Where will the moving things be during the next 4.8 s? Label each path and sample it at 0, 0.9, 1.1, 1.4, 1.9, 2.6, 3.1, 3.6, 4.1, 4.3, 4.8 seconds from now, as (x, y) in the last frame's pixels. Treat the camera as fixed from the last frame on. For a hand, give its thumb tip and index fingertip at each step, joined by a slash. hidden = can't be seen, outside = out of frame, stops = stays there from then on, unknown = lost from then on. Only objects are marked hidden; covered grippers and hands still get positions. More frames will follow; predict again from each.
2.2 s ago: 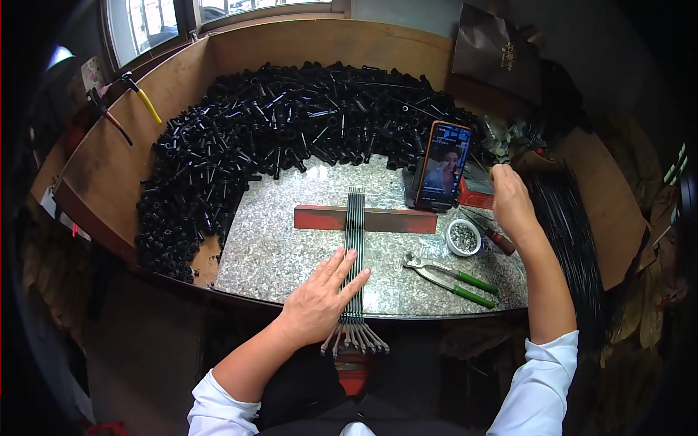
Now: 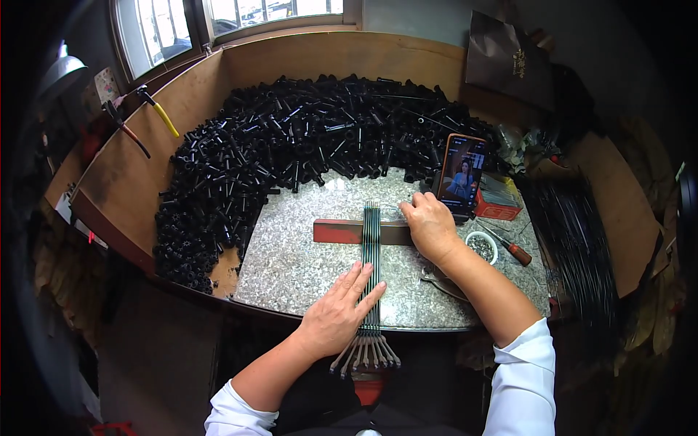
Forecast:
right hand: (416, 217)/(405, 207) (410, 216)/(407, 213) (409, 215)/(406, 212) (407, 212)/(406, 210) (407, 212)/(399, 205) (401, 210)/(393, 202) (410, 214)/(394, 202) (509, 196)/(508, 191) (506, 198)/(505, 198) stops

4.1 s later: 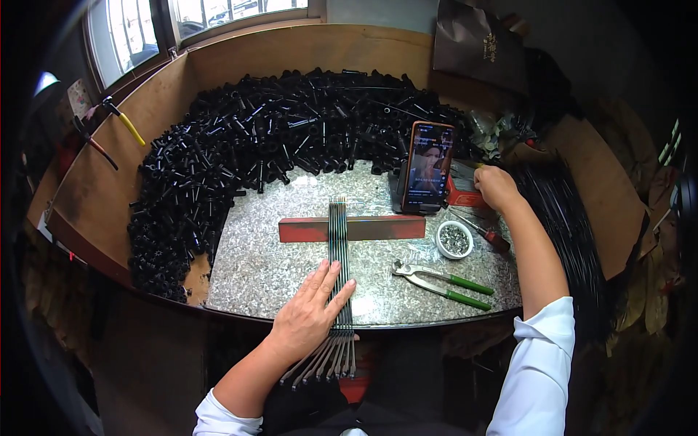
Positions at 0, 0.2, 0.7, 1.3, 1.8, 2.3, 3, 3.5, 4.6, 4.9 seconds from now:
bundle of black umbrella ribs: (339, 280) (339, 280) (338, 280) (340, 279) (335, 327) (336, 320) (334, 330) (333, 328) (332, 332) (330, 336)
thin silver wire: hidden hidden hidden hidden (409, 332) (386, 342) (388, 329) (385, 331) (382, 341) (397, 338)
right hand: (480, 185)/(480, 184) (481, 184)/(483, 183) (479, 188)/(479, 185) (496, 186)/(497, 183) (452, 343)/(427, 342) (432, 352)/(403, 348) (433, 345)/(405, 338) (436, 341)/(407, 335) (440, 334)/(418, 331) (439, 343)/(412, 349)

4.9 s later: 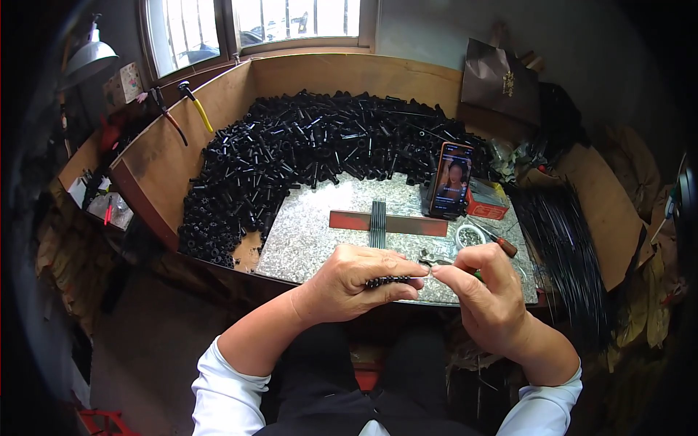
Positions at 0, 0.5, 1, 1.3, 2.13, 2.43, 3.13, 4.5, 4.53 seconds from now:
bundle of black umbrella ribs: (377, 277) (377, 280) (379, 278) (398, 277) (339, 284) (368, 300) (393, 329) (382, 331) (383, 331)
thin silver wire: hidden hidden hidden hidden (209, 229) (219, 285) hidden hidden hidden
thin silver wire: (429, 269) (419, 269) (355, 285) (390, 226) (423, 331) (429, 326) (444, 311) hidden hidden
left hand: (414, 298)/(425, 272) (412, 308)/(421, 273) (392, 320)/(394, 289) (391, 312)/(401, 267) (323, 262)/(332, 263) (342, 296)/(360, 298) (366, 330)/(374, 321) (376, 297)/(346, 249) (375, 296)/(353, 259)
right hand: (457, 281)/(440, 270) (440, 291)/(425, 264) (386, 296)/(381, 275) (426, 243)/(426, 221) (373, 328)/(359, 320) (424, 283)/(400, 286) (383, 328)/(390, 330) (387, 308)/(385, 310) (387, 309)/(385, 311)

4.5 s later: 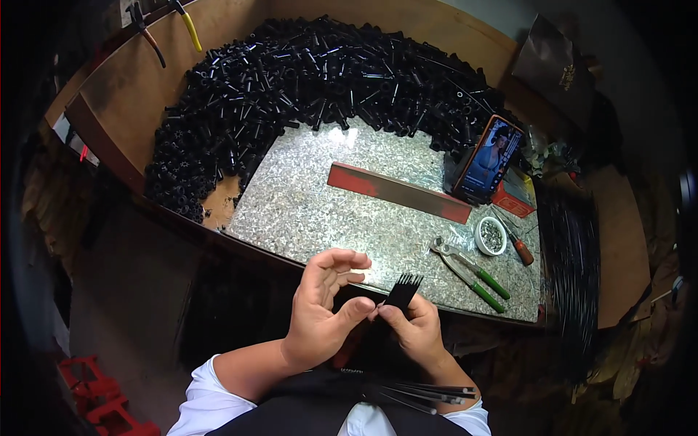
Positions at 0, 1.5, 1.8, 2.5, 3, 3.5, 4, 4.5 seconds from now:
bundle of black umbrella ribs: (371, 332) (365, 348) stops
short black plastic notch tube: hidden hidden hidden (330, 194) (335, 218) (327, 144) (330, 143) (358, 242)
left hand: (376, 312)/(352, 250) (291, 132)/(292, 131) (286, 130)/(285, 130) (333, 202)/(339, 180) (334, 221)/(340, 200) (329, 148)/(334, 142) (335, 150)/(339, 137) (353, 241)/(365, 220)
right hand: (381, 307)/(377, 307) (373, 312)/(366, 316) (363, 314)/(358, 317) (366, 312)/(358, 317) (368, 311)/(360, 314) (371, 311)/(363, 315) (367, 311)/(359, 315) (377, 307)/(366, 313)

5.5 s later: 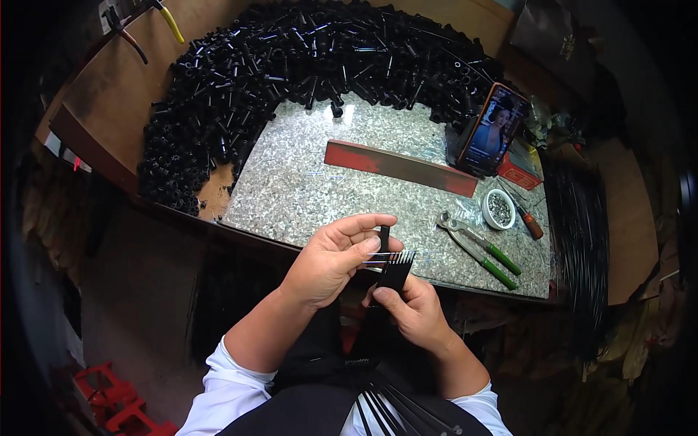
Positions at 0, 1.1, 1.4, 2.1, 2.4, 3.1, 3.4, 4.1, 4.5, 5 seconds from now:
left hand: (376, 240)/(392, 219) (376, 271)/(384, 247) (377, 271)/(387, 250) (375, 272)/(385, 253) (368, 265)/(385, 257) (362, 256)/(395, 259) (365, 259)/(394, 255) (359, 252)/(392, 256) (358, 253)/(392, 255) (363, 259)/(393, 251)
right hand: (377, 288)/(370, 294) (368, 299)/(374, 294) (368, 301)/(369, 290) (368, 303)/(368, 289) (368, 303)/(370, 292) (369, 300)/(367, 296) (371, 299)/(366, 296) (370, 294)/(369, 298) (369, 294)/(367, 298) (373, 289)/(370, 296)

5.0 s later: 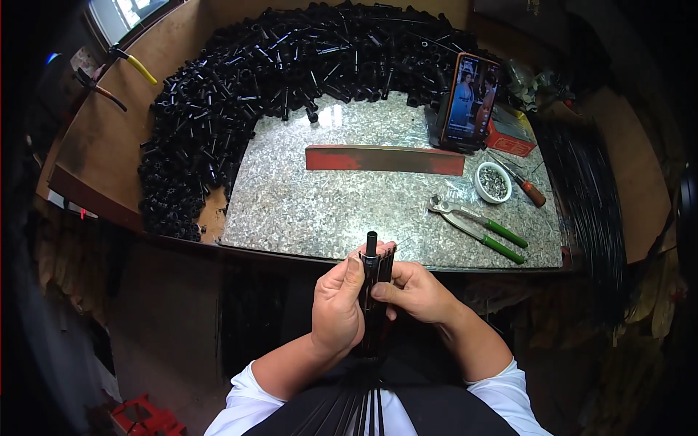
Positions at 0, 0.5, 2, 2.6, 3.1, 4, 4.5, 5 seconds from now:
thin silver wire: (373, 256) (372, 259) (374, 255) (379, 263) (383, 264) (380, 264) (388, 262) (387, 259)
short black plastic notch tube: (372, 245) (371, 248) (377, 245) (383, 252) (386, 253) (384, 252) (393, 251) (400, 249)
long black plastic runner: hidden hidden hidden (380, 168) (429, 215) (422, 226) (437, 200) (417, 207)
left hand: (352, 259)/(382, 246) (354, 260)/(384, 251) (362, 255)/(395, 245) (369, 264)/(400, 251) (369, 263)/(400, 252) (368, 263)/(402, 252) (378, 264)/(407, 252) (383, 263)/(413, 252)
right hand: (369, 286)/(369, 293) (371, 292)/(374, 296) (376, 111)/(372, 101) (383, 180)/(373, 137) (428, 225)/(431, 185) (422, 236)/(426, 198) (440, 207)/(450, 170) (423, 208)/(429, 168)

